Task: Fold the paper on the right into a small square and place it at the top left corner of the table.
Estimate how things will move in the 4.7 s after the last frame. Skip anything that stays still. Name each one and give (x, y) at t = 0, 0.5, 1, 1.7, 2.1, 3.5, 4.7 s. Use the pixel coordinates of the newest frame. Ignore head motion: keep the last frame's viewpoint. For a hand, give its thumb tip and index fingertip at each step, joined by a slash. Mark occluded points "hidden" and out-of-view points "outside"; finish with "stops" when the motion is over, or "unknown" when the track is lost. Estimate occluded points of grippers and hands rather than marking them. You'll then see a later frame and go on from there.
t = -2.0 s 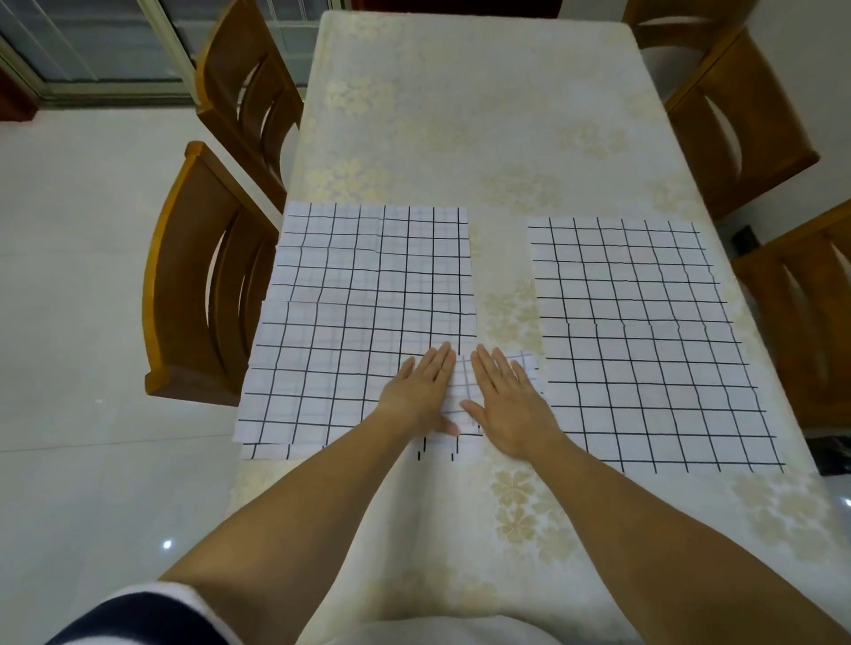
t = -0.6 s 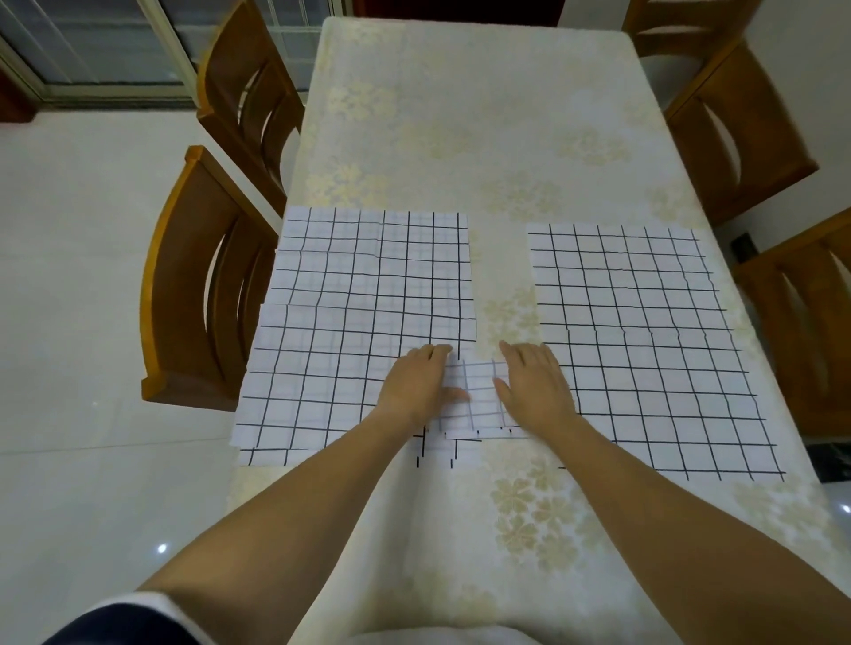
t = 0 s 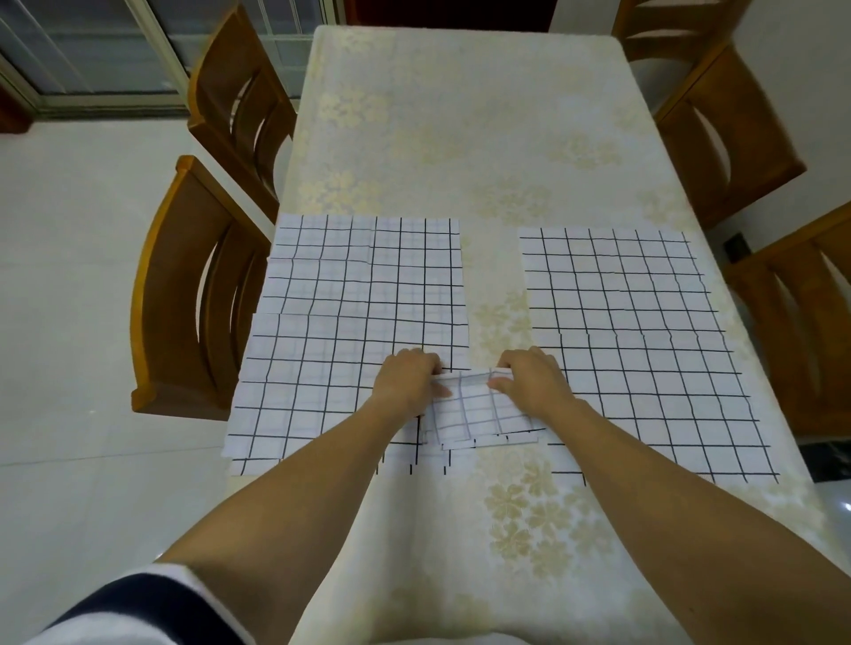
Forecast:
small folded grid paper: (476, 407) (477, 396) (400, 526) outside outside outside outside
left hand: (451, 389)/(437, 367) (434, 368)/(439, 379) (312, 526)/(336, 550) outside outside outside outside
right hand: (488, 377)/(501, 370) (520, 363)/(517, 365) (457, 479)/(455, 474) (2, 613)/(36, 584) outside outside outside

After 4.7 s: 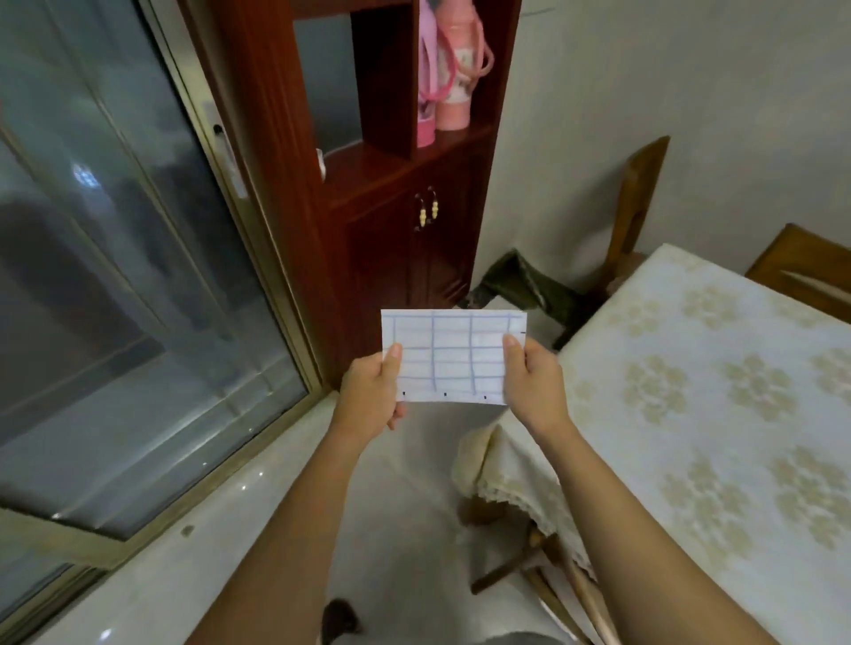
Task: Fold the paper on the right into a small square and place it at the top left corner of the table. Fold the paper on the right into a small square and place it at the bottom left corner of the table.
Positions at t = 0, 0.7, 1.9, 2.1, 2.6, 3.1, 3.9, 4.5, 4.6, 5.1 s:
small folded grid paper: (452, 356) (585, 338) (619, 386) (620, 389) stops
left hand: (396, 345)/(411, 381) (553, 305)/(551, 327) (586, 366)/(595, 356) (588, 369)/(594, 354) (602, 382)/(649, 377) (588, 373)/(642, 359) (648, 333)/(650, 337) (614, 448)/(622, 455) (612, 454)/(621, 459) outside
right hand: (508, 337)/(491, 355) (638, 357)/(616, 372) (628, 416)/(645, 425) (625, 423)/(646, 433) (604, 382)/(654, 388) (605, 401)/(669, 417) (685, 371)/(675, 385) (632, 521)/(610, 530) (634, 528)/(614, 538) outside

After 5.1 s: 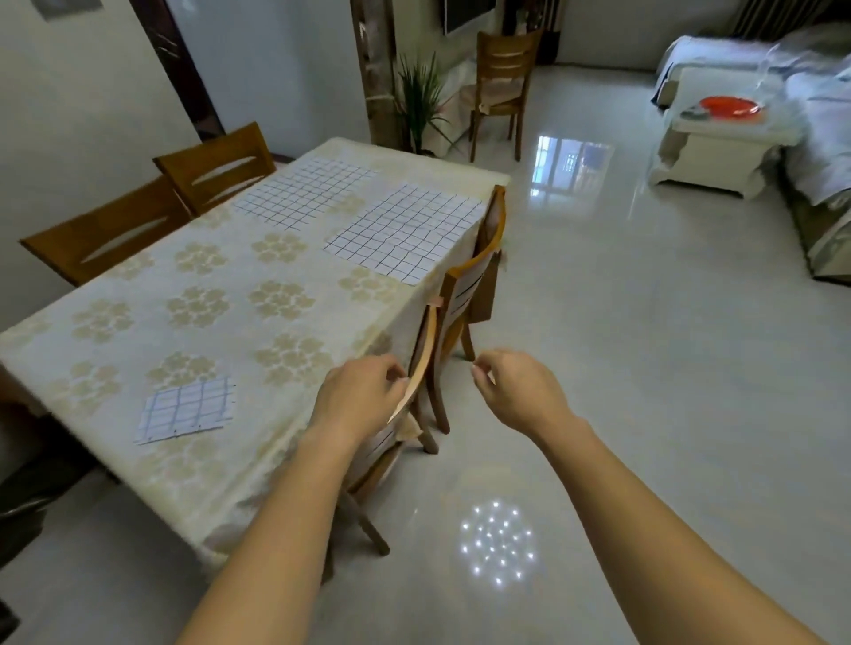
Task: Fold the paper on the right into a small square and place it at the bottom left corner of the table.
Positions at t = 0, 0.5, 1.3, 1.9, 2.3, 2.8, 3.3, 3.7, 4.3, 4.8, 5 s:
left hand: (406, 376)/(407, 376) (476, 288)/(475, 291) (533, 178)/(529, 182) (547, 121)/(542, 126) (538, 95)/(533, 99) (495, 89)/(489, 94) (457, 98)/(452, 105) (403, 97)/(398, 103) (366, 150)/(358, 158) (364, 170)/(352, 179) (364, 171)/(352, 179)
right hand: (474, 363)/(477, 373) (534, 284)/(535, 293) (563, 179)/(561, 186) (570, 115)/(567, 122) (558, 87)/(556, 95) (506, 82)/(505, 88) (461, 85)/(462, 91) (407, 86)/(411, 90) (348, 136)/(350, 142) (348, 171)/(319, 174) (351, 173)/(321, 176)

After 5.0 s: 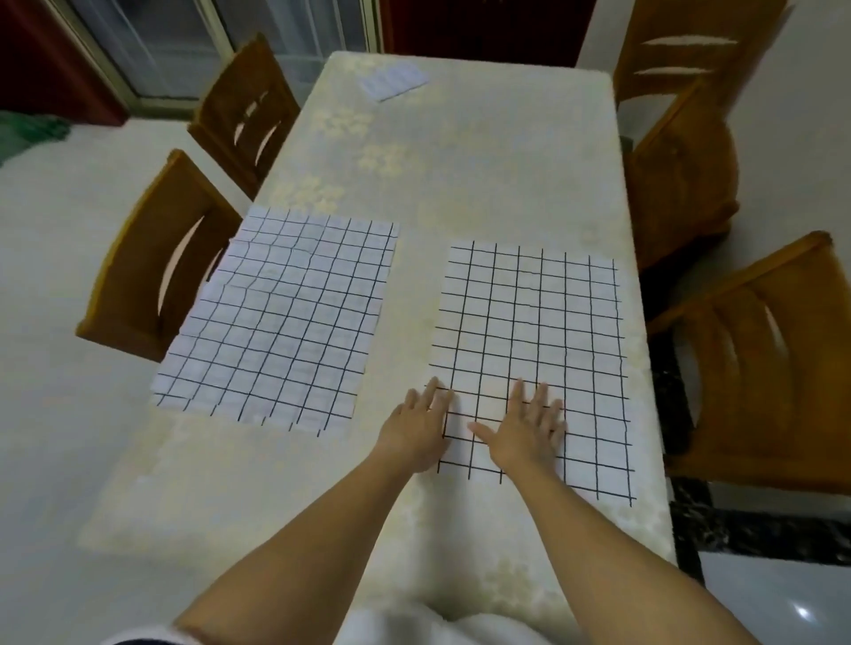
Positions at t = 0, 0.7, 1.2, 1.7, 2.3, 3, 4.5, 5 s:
white grid paper sheet: (532, 356) (526, 412) (540, 423) (529, 426) (492, 427) (459, 430) stops
left hand: (444, 436)/(448, 389) (469, 455)/(455, 406) (419, 430)/(405, 395) (408, 410)/(377, 400) (373, 399)/(365, 390) (453, 450)/(445, 402) (435, 425)/(424, 386) (439, 471)/(425, 429)
right hand: (470, 419)/(524, 381) (520, 475)/(544, 404) (498, 491)/(512, 409) (491, 505)/(494, 418) (462, 499)/(470, 416) (447, 449)/(463, 401) (490, 420)/(519, 383) (455, 485)/(473, 441)

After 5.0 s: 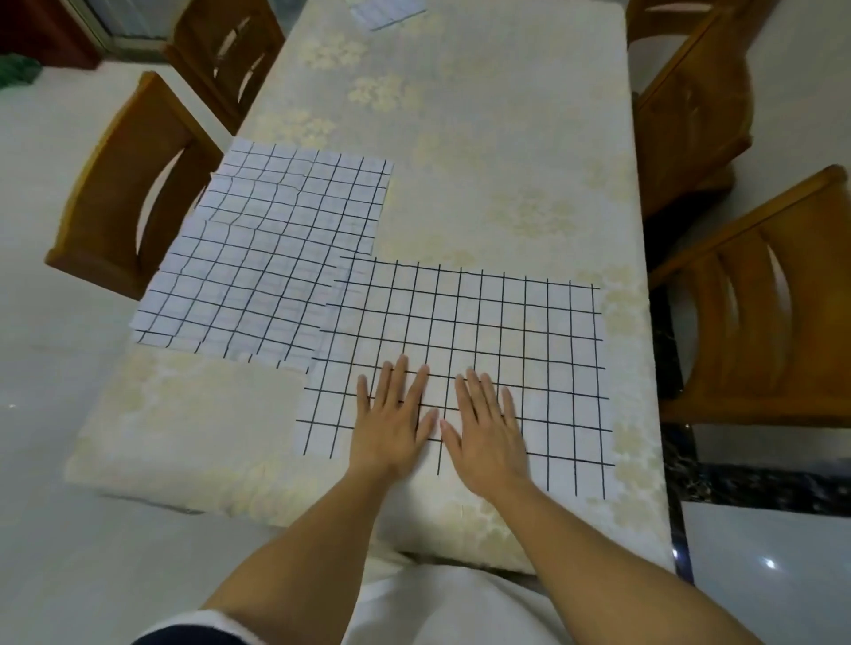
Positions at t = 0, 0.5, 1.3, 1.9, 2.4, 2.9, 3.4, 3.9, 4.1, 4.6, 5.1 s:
white grid paper sheet: (455, 370) (455, 370) (468, 367) (429, 359) (368, 342) (382, 349) (382, 354) stops
left hand: (431, 406)/(419, 365) (459, 401)/(435, 335) (450, 418)/(449, 321) (451, 409)/(446, 313) (313, 343)/(312, 304) (317, 376)/(321, 315) (305, 371)/(323, 312) (314, 365)/(327, 310) (313, 363)/(328, 309) (318, 344)/(326, 298) (306, 325)/(318, 300)
right hand: (448, 420)/(467, 379) (558, 385)/(606, 365) (588, 365)/(598, 373) (491, 294)/(500, 266) (301, 313)/(350, 283) (345, 406)/(368, 341) (342, 431)/(336, 357) (351, 392)/(372, 328) (344, 397)/(362, 331) (342, 363)/(364, 306) (340, 367)/(361, 311)

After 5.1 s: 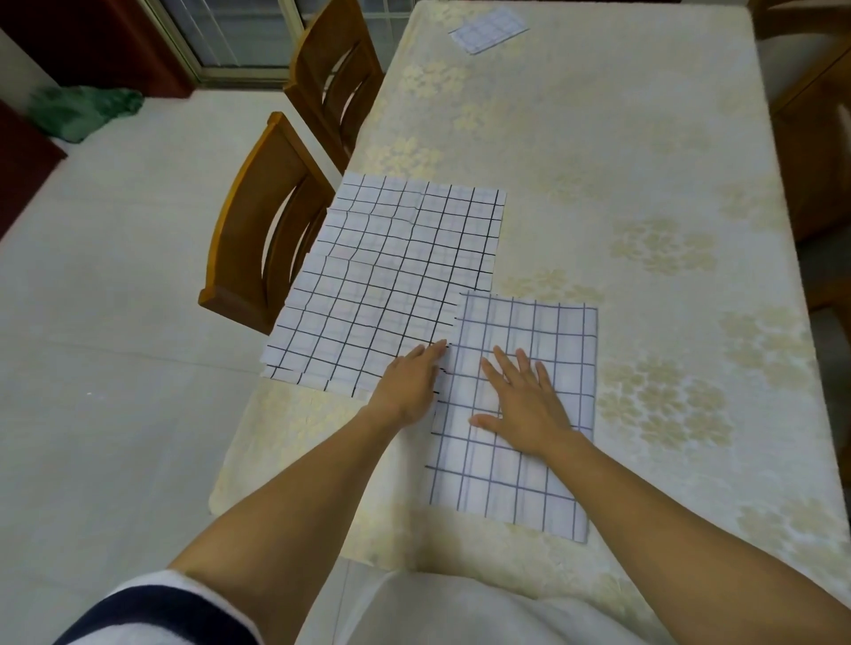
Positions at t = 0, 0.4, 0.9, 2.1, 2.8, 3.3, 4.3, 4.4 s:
white grid paper sheet: (515, 406) (515, 406) (515, 406) (515, 406) (515, 406) (515, 406) (529, 418) (541, 423)
left hand: (432, 367)/(441, 340) (467, 378)/(465, 339) (575, 486)/(588, 420) (582, 482)/(592, 417) (578, 488)/(590, 420) (577, 491)/(588, 414) (588, 400)/(594, 401) (584, 381)/(588, 384)
right hand: (469, 414)/(486, 354) (512, 376)/(524, 338) (587, 395)/(588, 359) (589, 390)/(597, 350) (576, 380)/(578, 338) (585, 359)/(591, 318) (593, 441)/(608, 456) (614, 437)/(623, 449)

